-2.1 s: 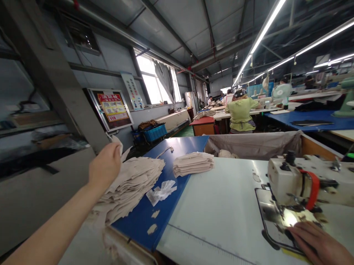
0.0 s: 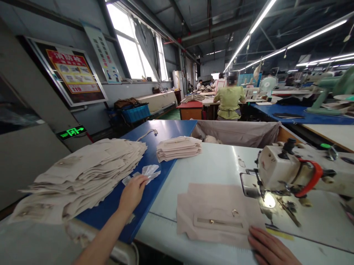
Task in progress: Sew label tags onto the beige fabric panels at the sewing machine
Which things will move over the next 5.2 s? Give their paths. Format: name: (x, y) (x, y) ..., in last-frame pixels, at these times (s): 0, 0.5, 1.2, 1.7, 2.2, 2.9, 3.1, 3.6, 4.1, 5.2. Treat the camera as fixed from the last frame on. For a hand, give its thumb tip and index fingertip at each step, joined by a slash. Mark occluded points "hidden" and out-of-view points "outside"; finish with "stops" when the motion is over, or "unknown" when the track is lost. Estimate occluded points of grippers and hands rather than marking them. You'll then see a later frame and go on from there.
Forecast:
beige zippered fabric panel: hidden hidden (211, 205) (209, 204) (211, 203) (213, 203) (213, 202) (213, 203) (212, 203) (220, 194)
white label tag: hidden (145, 179) (186, 181) (247, 205) (253, 207) (242, 202) (242, 201) (242, 201) (245, 202) (247, 191)
left hand: (146, 181)/(149, 181) (146, 179)/(147, 181) (182, 188)/(184, 187) (235, 205)/(239, 209) (245, 207)/(251, 213) (248, 209)/(256, 213) (249, 209)/(256, 213) (250, 209)/(256, 212) (252, 211)/(259, 212) (262, 203)/(264, 198)

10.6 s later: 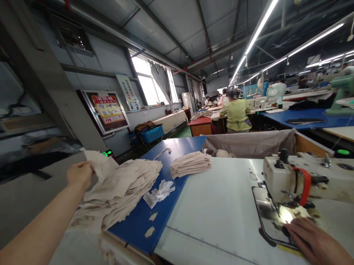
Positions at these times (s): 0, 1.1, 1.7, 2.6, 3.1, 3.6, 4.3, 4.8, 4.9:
beige zippered fabric panel: (100, 165) (232, 213) (224, 219) (232, 227) stops
left hand: (94, 156)/(94, 159) (249, 223)/(254, 212) (251, 230)/(247, 211) (157, 202)/(154, 200) (158, 201)/(157, 202) (156, 205)/(155, 201) (159, 203)/(160, 206) (156, 198)/(156, 201) (157, 198)/(156, 202)
right hand: (290, 234)/(284, 226) (275, 264)/(264, 255) outside/(259, 246) outside/(271, 250) outside/(272, 252) outside/(272, 252) outside/(271, 251) stops

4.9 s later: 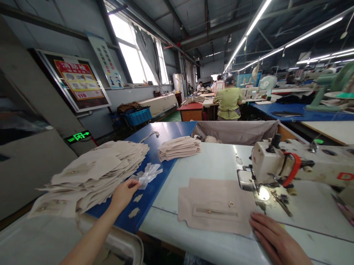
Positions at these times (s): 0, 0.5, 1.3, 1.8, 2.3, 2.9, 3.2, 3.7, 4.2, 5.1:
beige zippered fabric panel: (216, 206) (214, 206) (207, 200) (208, 199) (207, 200) (208, 198) (207, 199) (207, 200) (211, 194) (213, 188)
white label tag: (135, 180) (130, 175) (245, 202) (239, 195) (237, 196) (237, 197) (237, 196) (238, 197) (241, 190) (242, 185)
left hand: (141, 183)/(140, 186) (130, 175)/(129, 177) (242, 200)/(246, 206) (245, 204)/(249, 210) (243, 203)/(248, 207) (244, 204)/(252, 205) (243, 203)/(252, 205) (249, 211)/(254, 204) (253, 203)/(255, 195) (255, 197)/(259, 191)
right hand: (256, 238)/(248, 223) (257, 236)/(248, 222) (256, 243)/(247, 218) (260, 242)/(249, 218) (260, 241)/(249, 217) (259, 241)/(249, 217) (263, 231)/(253, 218) (259, 214)/(255, 209) (261, 201)/(258, 200) (262, 195)/(260, 197)

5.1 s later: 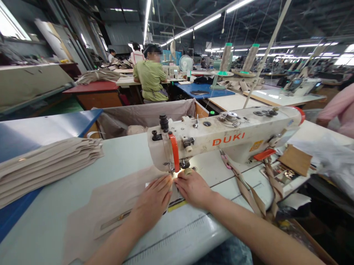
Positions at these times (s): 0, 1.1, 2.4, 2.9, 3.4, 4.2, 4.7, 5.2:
beige zippered fabric panel: (117, 212) (122, 204) outside (14, 170) stops
beige zippered fabric panel: hidden hidden hidden hidden hidden outside (86, 260) (110, 247)
left hand: (170, 191)/(175, 180) (167, 188)/(170, 178) (29, 164)/(22, 149) unknown
right hand: (176, 185)/(176, 186) (177, 185)/(178, 187) (179, 195)/(173, 195) unknown

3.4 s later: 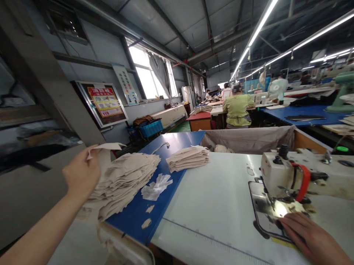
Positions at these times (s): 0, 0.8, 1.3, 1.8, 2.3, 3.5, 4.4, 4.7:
beige zippered fabric panel: (104, 153) (224, 218) (223, 212) (227, 217) stops
left hand: (97, 152)/(104, 145) (254, 231)/(252, 220) (253, 222)/(253, 206) (180, 190)/(182, 185) (168, 183)/(169, 188) (161, 186)/(161, 189) (156, 183)/(156, 187) (153, 185)/(154, 189)
right hand: (284, 228)/(278, 221) (270, 245)/(257, 224) (266, 253)/(256, 245) (273, 262)/(260, 244) (272, 261)/(260, 244) (272, 262)/(260, 242) stops

